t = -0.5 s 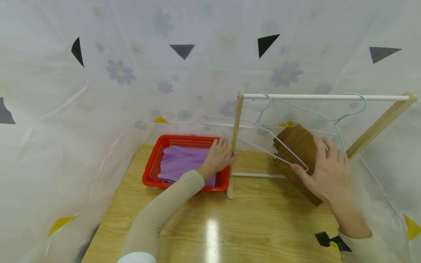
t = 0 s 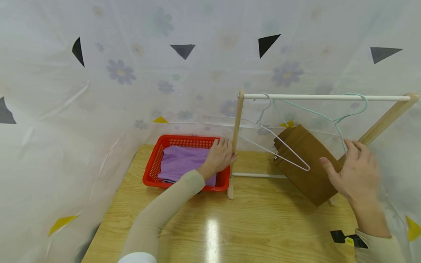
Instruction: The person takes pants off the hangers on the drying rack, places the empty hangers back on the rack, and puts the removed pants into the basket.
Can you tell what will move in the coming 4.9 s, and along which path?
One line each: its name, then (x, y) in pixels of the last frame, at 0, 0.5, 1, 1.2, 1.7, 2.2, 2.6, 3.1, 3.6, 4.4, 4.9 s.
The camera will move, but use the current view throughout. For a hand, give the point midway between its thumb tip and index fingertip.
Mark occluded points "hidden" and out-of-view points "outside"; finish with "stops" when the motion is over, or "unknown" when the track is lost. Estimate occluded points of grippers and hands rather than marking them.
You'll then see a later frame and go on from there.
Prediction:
brown pants: (308, 164) (308, 164) (308, 164) (308, 164) (310, 167) (311, 169) (316, 172) (323, 177) (326, 180) (336, 182) (335, 187)
mint green wire hanger: (334, 123) (334, 123) (334, 123) (335, 123) (334, 124) (335, 125) (336, 126) (338, 126) (334, 126) (342, 123) (347, 125)
right hand: (335, 150) (345, 150) (345, 155) (343, 155) (341, 159) (346, 163) (352, 165) (358, 166) (360, 162) (372, 160) (378, 164)

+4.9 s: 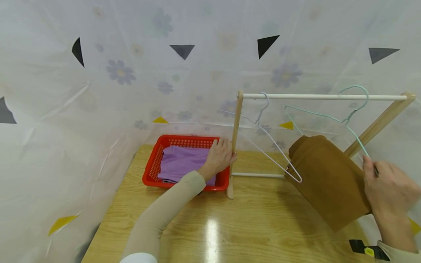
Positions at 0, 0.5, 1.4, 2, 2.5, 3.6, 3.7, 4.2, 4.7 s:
brown pants: (328, 180) (328, 187) (324, 196) (318, 200) (315, 201) (306, 201) (305, 201) (302, 202) (299, 202)
mint green wire hanger: (345, 124) (346, 130) (347, 143) (343, 149) (342, 150) (330, 152) stops
left hand: (233, 150) (233, 150) (241, 162) (254, 175) (266, 185) (288, 192) (289, 192) (295, 195) (292, 195)
right hand: (375, 163) (377, 172) (372, 189) (366, 196) (361, 198) (349, 200) (348, 199) (344, 199) (344, 200)

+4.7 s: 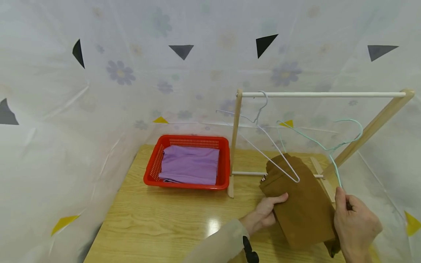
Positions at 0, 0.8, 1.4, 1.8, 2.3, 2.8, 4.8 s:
brown pants: (299, 201) (294, 200) (290, 199) (286, 196) (281, 193) (279, 192) hidden
mint green wire hanger: (328, 152) (329, 152) (327, 155) (327, 157) (327, 158) (327, 159) (339, 159)
left hand: (292, 194) (285, 192) (276, 192) (270, 191) (264, 189) (260, 189) unknown
right hand: (344, 198) (349, 200) (351, 200) (354, 200) (355, 200) (355, 200) (366, 202)

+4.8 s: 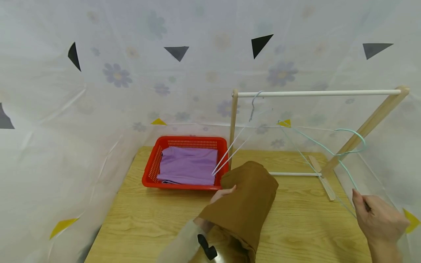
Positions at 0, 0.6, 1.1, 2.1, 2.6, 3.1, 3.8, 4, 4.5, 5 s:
brown pants: hidden (232, 209) (221, 209) (203, 206) (196, 200) (192, 192) (189, 177) (188, 173) (186, 161) (185, 152)
right hand: (363, 200) (363, 201) (360, 200) (358, 200) (357, 200) stops

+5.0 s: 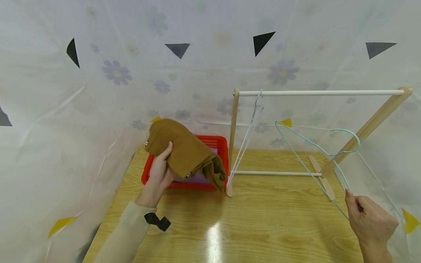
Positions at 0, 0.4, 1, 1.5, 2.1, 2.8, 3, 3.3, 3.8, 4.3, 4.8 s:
brown pants: (185, 151) (183, 144) (181, 139) (180, 137) (181, 134) (184, 140) (184, 143) (184, 149) (183, 154) (183, 156) (183, 157)
left hand: (176, 141) (174, 137) (172, 134) (172, 132) (176, 130) (184, 137) (184, 141) (181, 146) (180, 154) (179, 161) (181, 171)

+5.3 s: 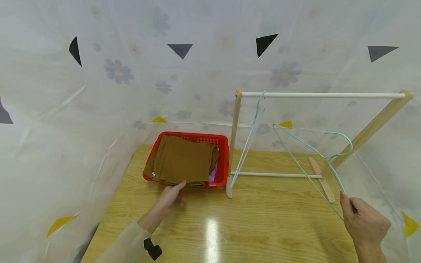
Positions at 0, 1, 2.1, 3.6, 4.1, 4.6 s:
left hand: (188, 187) (189, 176) (198, 174) (199, 172) (199, 167) (189, 157)

